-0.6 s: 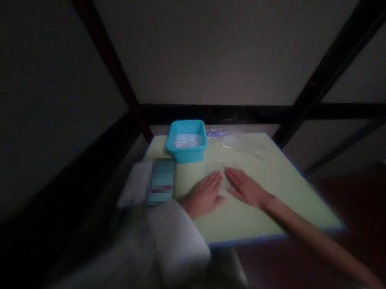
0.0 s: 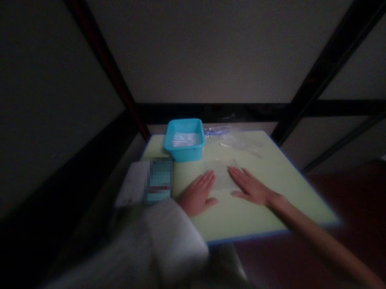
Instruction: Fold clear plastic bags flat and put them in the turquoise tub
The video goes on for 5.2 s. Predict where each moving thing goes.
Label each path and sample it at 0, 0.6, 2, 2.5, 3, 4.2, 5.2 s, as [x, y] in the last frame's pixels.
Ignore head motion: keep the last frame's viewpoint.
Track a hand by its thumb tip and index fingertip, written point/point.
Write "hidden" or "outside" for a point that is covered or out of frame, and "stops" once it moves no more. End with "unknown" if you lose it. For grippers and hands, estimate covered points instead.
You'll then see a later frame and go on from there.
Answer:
clear plastic bag: [220, 176] [217, 176] [224, 179] [220, 190] stops
left hand: [216, 202]/[216, 179] [209, 195]/[214, 184] [205, 180]/[205, 182] [201, 177]/[200, 178] [202, 185]/[207, 178] [202, 186]/[208, 181] [198, 183]/[204, 178]
right hand: [235, 196]/[230, 172] [241, 190]/[238, 190] [246, 179]/[243, 181] [235, 170]/[236, 176] [237, 178]/[236, 169] [236, 184]/[233, 167] [238, 180]/[234, 176]

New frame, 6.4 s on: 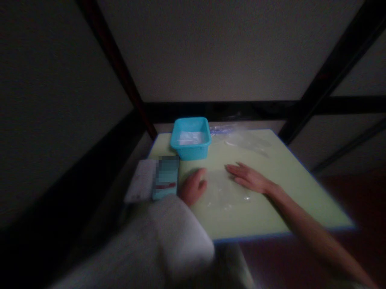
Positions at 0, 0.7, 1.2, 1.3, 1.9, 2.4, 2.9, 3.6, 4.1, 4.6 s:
clear plastic bag: [225, 186] [226, 187] [230, 183] [230, 183] [231, 183] [231, 183] [229, 182] [222, 179] stops
left hand: [203, 182]/[208, 172] [201, 180]/[204, 168] [203, 178]/[206, 167] [207, 180]/[211, 168] [209, 181]/[212, 168] [215, 196]/[224, 191] [210, 184]/[217, 177] [212, 191]/[220, 191] [213, 194]/[222, 187] [226, 215]/[236, 192]
right hand: [235, 182]/[225, 171] [241, 178]/[232, 167] [249, 167]/[242, 159] [249, 167]/[242, 161] [248, 166]/[242, 161] [249, 168]/[243, 162] [257, 188]/[249, 179] [252, 193]/[244, 183] [245, 214]/[240, 203] [239, 218]/[238, 198]

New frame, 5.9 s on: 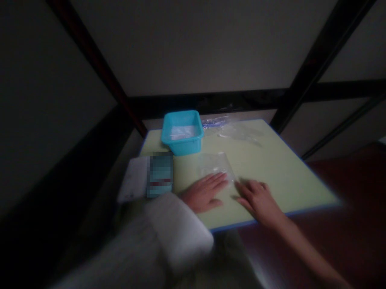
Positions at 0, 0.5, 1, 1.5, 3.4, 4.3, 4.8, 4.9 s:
left hand: [222, 204]/[230, 184] [219, 204]/[227, 184] [208, 214]/[213, 198] [211, 182]/[209, 164] [198, 178]/[203, 174] [199, 177]/[206, 174] stops
right hand: [238, 200]/[235, 184] [240, 197]/[237, 185] [242, 197]/[237, 189] [226, 183]/[219, 163] unknown

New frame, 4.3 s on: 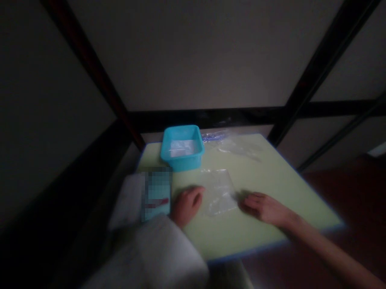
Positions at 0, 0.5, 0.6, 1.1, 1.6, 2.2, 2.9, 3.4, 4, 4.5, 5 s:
clear plastic bag: [219, 192] [217, 192] [218, 192] [217, 192] [214, 184] [213, 179] [213, 181] [214, 182] [213, 186] [212, 189] [210, 189]
left hand: [200, 196]/[206, 192] [200, 196]/[207, 192] [200, 196]/[208, 192] [200, 196]/[207, 192] [197, 191]/[203, 186] [192, 194]/[196, 178] [200, 189]/[190, 171] [200, 188]/[190, 170] [194, 189]/[189, 169] [192, 188]/[193, 174] [188, 185]/[192, 175]
right hand: [245, 210]/[242, 210] [244, 209]/[243, 212] [245, 210]/[241, 212] [240, 202]/[233, 201] [237, 193]/[230, 191] [227, 176]/[230, 176] [232, 177]/[231, 172] [233, 177]/[226, 173] [236, 189]/[228, 184] [234, 198]/[226, 194] [227, 220]/[218, 197]

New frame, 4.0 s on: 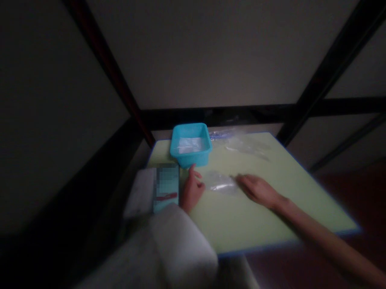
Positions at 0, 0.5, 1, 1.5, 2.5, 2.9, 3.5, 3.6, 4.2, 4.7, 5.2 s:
left hand: [201, 185]/[196, 166] [199, 184]/[201, 170] [196, 181]/[199, 172] [219, 191]/[225, 180] [214, 196]/[212, 176] [204, 189]/[204, 173] [220, 228]/[230, 203] [221, 229]/[230, 202] [220, 230]/[230, 204] [219, 231]/[230, 205] [221, 234]/[229, 206]
right hand: [243, 187]/[235, 181] [240, 196]/[232, 191] [233, 217]/[225, 194] [235, 225]/[227, 195] [242, 208]/[232, 188] [244, 193]/[240, 191] [244, 224]/[235, 211] [244, 227]/[235, 210] [243, 224]/[235, 207] stops

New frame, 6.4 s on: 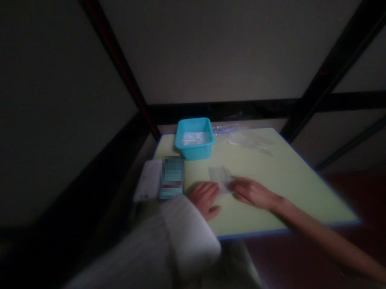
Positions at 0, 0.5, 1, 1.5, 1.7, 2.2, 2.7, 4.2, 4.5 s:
left hand: [218, 208]/[221, 192] [218, 196]/[223, 192] [215, 194]/[220, 185] [211, 179]/[212, 179] [211, 180]/[212, 171] [211, 178]/[211, 168] [215, 180]/[218, 169] [217, 191]/[216, 169] [216, 187]/[218, 171]
right hand: [235, 194]/[231, 194] [231, 197]/[226, 192] [229, 186]/[228, 188] [224, 168]/[227, 170] [230, 165]/[228, 164] [216, 194]/[215, 172] [218, 191]/[216, 167] [230, 186]/[224, 167] [230, 181]/[228, 181]

